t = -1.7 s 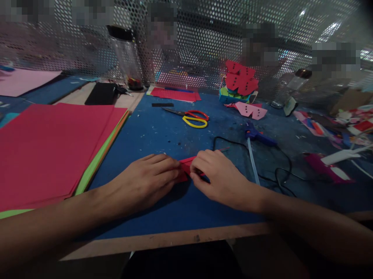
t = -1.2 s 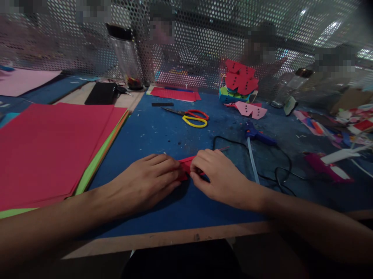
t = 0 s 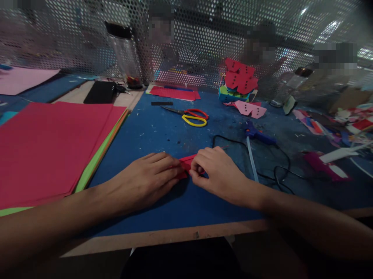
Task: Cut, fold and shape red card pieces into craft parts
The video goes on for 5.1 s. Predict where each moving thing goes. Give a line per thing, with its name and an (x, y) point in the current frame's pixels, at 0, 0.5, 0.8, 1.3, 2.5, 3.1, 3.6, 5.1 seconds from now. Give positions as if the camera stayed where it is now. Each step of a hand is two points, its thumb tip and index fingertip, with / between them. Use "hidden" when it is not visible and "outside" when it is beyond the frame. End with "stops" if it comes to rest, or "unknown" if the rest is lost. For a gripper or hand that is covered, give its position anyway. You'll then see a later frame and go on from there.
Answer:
right hand: (193, 170)/(198, 173) (194, 170)/(197, 173) (194, 170)/(198, 173) (194, 170)/(198, 174) (194, 167)/(190, 170) (197, 171)/(188, 173) (202, 175)/(192, 178) (200, 171)/(187, 171)

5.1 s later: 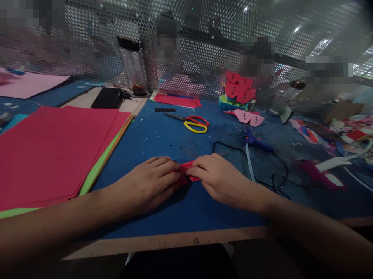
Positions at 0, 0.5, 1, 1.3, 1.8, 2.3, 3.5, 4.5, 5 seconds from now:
red folded paper glasses: (184, 170) (184, 171) (186, 171) (185, 171) (186, 170) (187, 169) (189, 169) (187, 180) (186, 182)
left hand: (176, 185)/(183, 181) (176, 185)/(183, 181) (178, 186)/(186, 181) (178, 185)/(185, 180) (177, 186)/(185, 180) (175, 182)/(180, 181) (177, 177)/(181, 175) (178, 174)/(177, 178) (178, 174)/(176, 177)
right hand: (201, 176)/(188, 176) (200, 176)/(188, 176) (203, 179)/(195, 181) (204, 178)/(191, 178) (202, 173)/(194, 173) (203, 162)/(196, 160) (204, 170)/(204, 167) (189, 174)/(188, 176) (185, 177)/(188, 176)

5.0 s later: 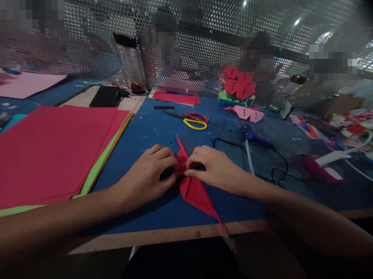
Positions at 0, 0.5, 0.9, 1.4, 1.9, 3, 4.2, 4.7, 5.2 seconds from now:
left hand: (179, 170)/(177, 174) (178, 170)/(177, 174) (175, 171)/(175, 173) (175, 172)/(179, 175) (176, 176)/(178, 179) (172, 176)/(178, 180) (170, 187)/(183, 184) (171, 190)/(185, 188) unknown
right hand: (186, 174)/(189, 172) (186, 172)/(189, 171) (187, 171)/(189, 171) (190, 171)/(191, 170) (189, 173)/(188, 169) (192, 170)/(187, 167) (190, 173)/(187, 168) (193, 171)/(188, 169) (189, 170)/(188, 169)

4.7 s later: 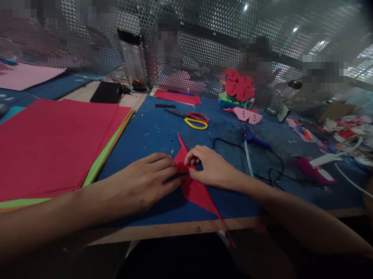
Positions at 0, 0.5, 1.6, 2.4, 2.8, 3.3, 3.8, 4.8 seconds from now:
red folded paper glasses: (189, 176) (190, 176) (191, 172) (188, 173) (182, 173) (191, 154) (197, 130) (199, 161)
right hand: (193, 169)/(188, 166) (189, 167)/(188, 166) (197, 159)/(196, 160) (195, 168)/(196, 169) (196, 166)/(196, 168) (209, 132)/(205, 140) (210, 134)/(203, 131) (212, 131)/(210, 137)

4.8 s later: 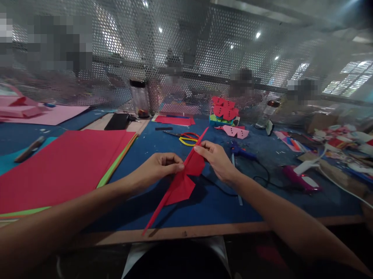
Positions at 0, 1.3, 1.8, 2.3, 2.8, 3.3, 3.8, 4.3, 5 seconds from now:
red folded paper glasses: (185, 171) (179, 188) (179, 190) (178, 190) (178, 190) (175, 190) (177, 190) (182, 188) (183, 190)
left hand: (188, 166)/(184, 169) (186, 164)/(183, 167) (185, 166)/(183, 168) (184, 166)/(182, 169) (186, 165)/(182, 168) (186, 165)/(181, 167) (185, 164)/(183, 167) (185, 162)/(183, 165) (188, 166)/(180, 162)
right hand: (194, 147)/(195, 151) (185, 160)/(187, 162) (185, 161)/(186, 162) (185, 162)/(185, 163) (186, 161)/(186, 162) (185, 162)/(185, 162) (189, 165)/(182, 165) (190, 165)/(182, 163) (185, 162)/(188, 167)

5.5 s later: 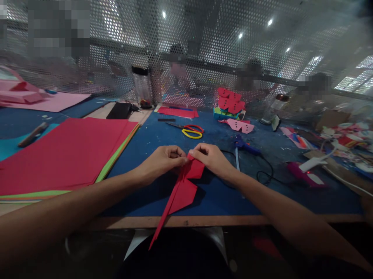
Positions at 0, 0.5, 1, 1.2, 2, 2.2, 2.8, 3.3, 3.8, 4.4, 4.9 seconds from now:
right hand: (189, 151)/(193, 158) (189, 151)/(193, 158) (189, 152)/(193, 159) (189, 153)/(193, 160) (192, 148)/(195, 156) (192, 148)/(195, 156) (191, 149)/(194, 156) (190, 150)/(195, 158) (191, 146)/(199, 157) (190, 150)/(195, 158) (193, 145)/(197, 154)

